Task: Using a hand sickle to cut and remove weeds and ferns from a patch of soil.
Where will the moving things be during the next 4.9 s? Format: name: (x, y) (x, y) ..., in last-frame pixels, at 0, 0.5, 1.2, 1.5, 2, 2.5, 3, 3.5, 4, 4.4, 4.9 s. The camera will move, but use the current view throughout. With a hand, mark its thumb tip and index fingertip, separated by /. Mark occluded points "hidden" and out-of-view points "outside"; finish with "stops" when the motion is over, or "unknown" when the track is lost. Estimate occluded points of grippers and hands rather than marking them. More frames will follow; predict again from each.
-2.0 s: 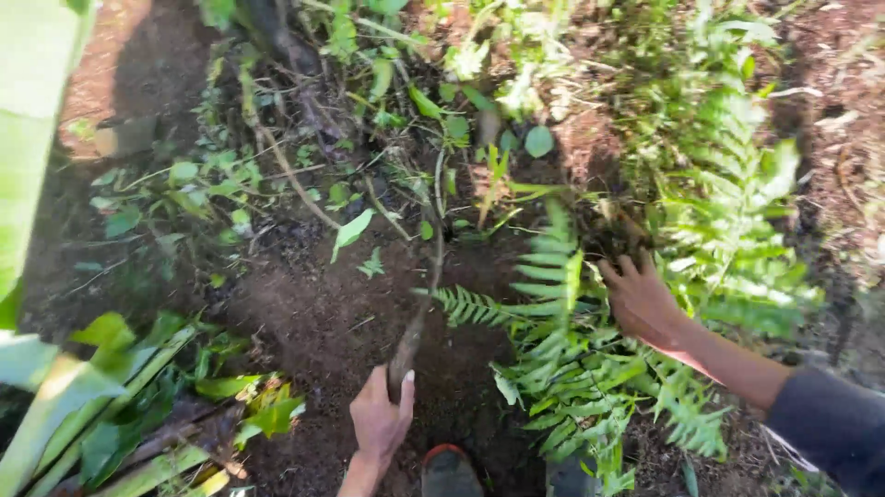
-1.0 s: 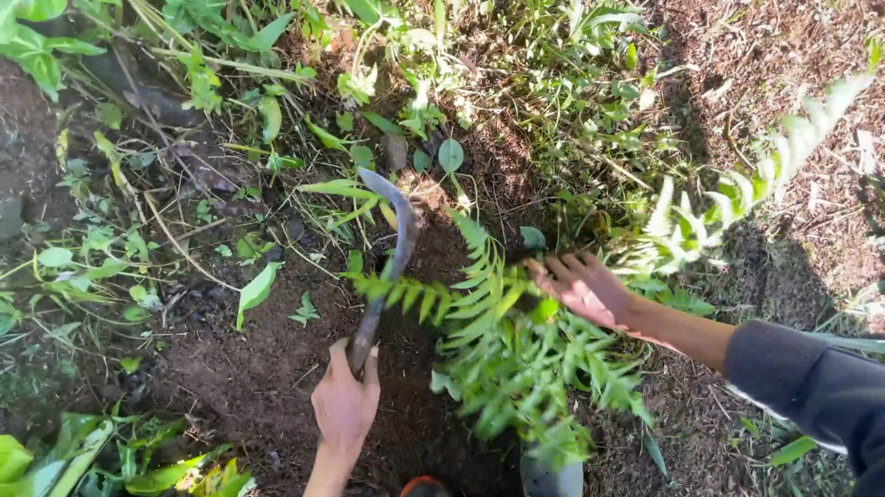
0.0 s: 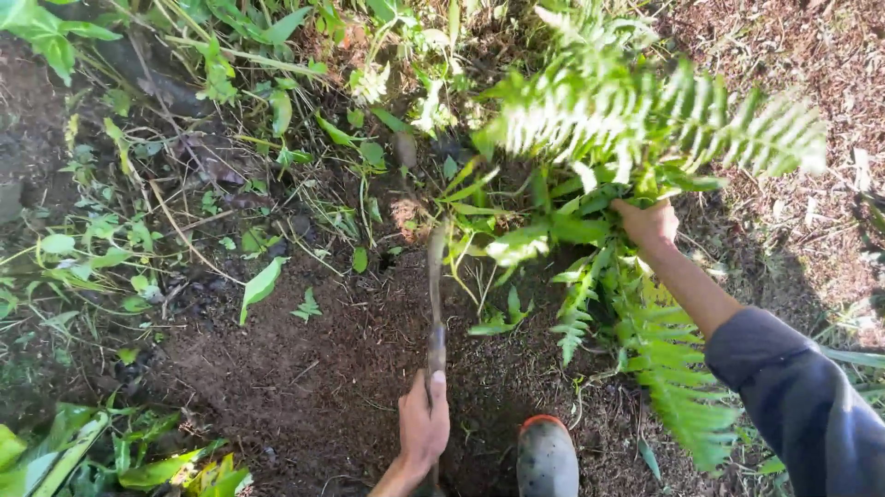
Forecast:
curved hand sickle: (437, 306) (330, 303) (441, 305) (437, 252) (374, 212) (410, 253) (428, 237) (426, 286) (474, 281) (477, 319) (432, 375)
bunch of green ferns and weeds: (615, 200) (505, 160) (603, 185) (616, 212) (597, 213) (591, 213) (596, 209) (594, 207) (591, 212) (595, 214) (594, 219)
left hand: (438, 374)/(449, 377) (363, 357)/(383, 366) (414, 361)/(394, 353) (414, 311)/(392, 301) (372, 272)/(359, 273) (410, 306)/(394, 317) (423, 297)/(411, 310) (415, 348)/(407, 356) (454, 316)/(439, 330) (441, 376)/(423, 381) (419, 407)/(408, 415)
right hand: (611, 203)/(660, 201) (566, 157)/(549, 162) (604, 178)/(607, 184) (618, 211)/(629, 223) (602, 213)/(612, 227) (596, 214)/(607, 227) (599, 212)/(614, 225) (589, 212)/(610, 226) (587, 211)/(617, 223) (593, 216)/(612, 229) (598, 213)/(650, 218)

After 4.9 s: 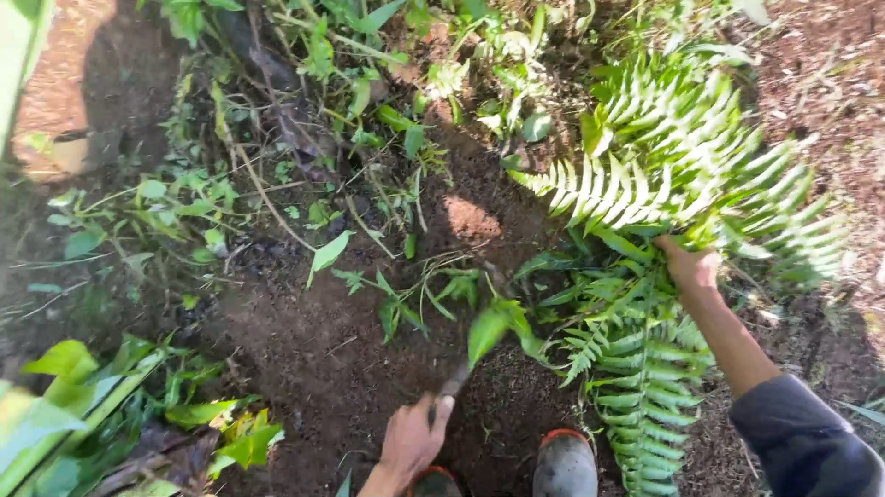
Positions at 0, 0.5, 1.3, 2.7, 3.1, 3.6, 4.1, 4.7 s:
curved hand sickle: (463, 370) (258, 274) hidden (371, 301) (352, 287) (365, 369) (345, 346) (323, 314)
bunch of green ferns and weeds: (650, 242) (647, 217) (514, 339) (505, 349) (496, 351) (491, 351) (490, 351) (481, 357)
left hand: (447, 399)/(434, 405) (295, 348)/(293, 360) (386, 424)/(387, 367) (369, 351)/(364, 352) (351, 341)/(352, 355) (361, 401)/(340, 414) (343, 373)/(327, 350) (318, 343)/(303, 316)
right hand: (656, 236)/(710, 249) (641, 242)/(638, 239) (502, 366)/(464, 343) (503, 369)/(460, 338) (511, 366)/(455, 330) (514, 378)/(450, 339) (506, 353)/(452, 323) (498, 384)/(446, 333)

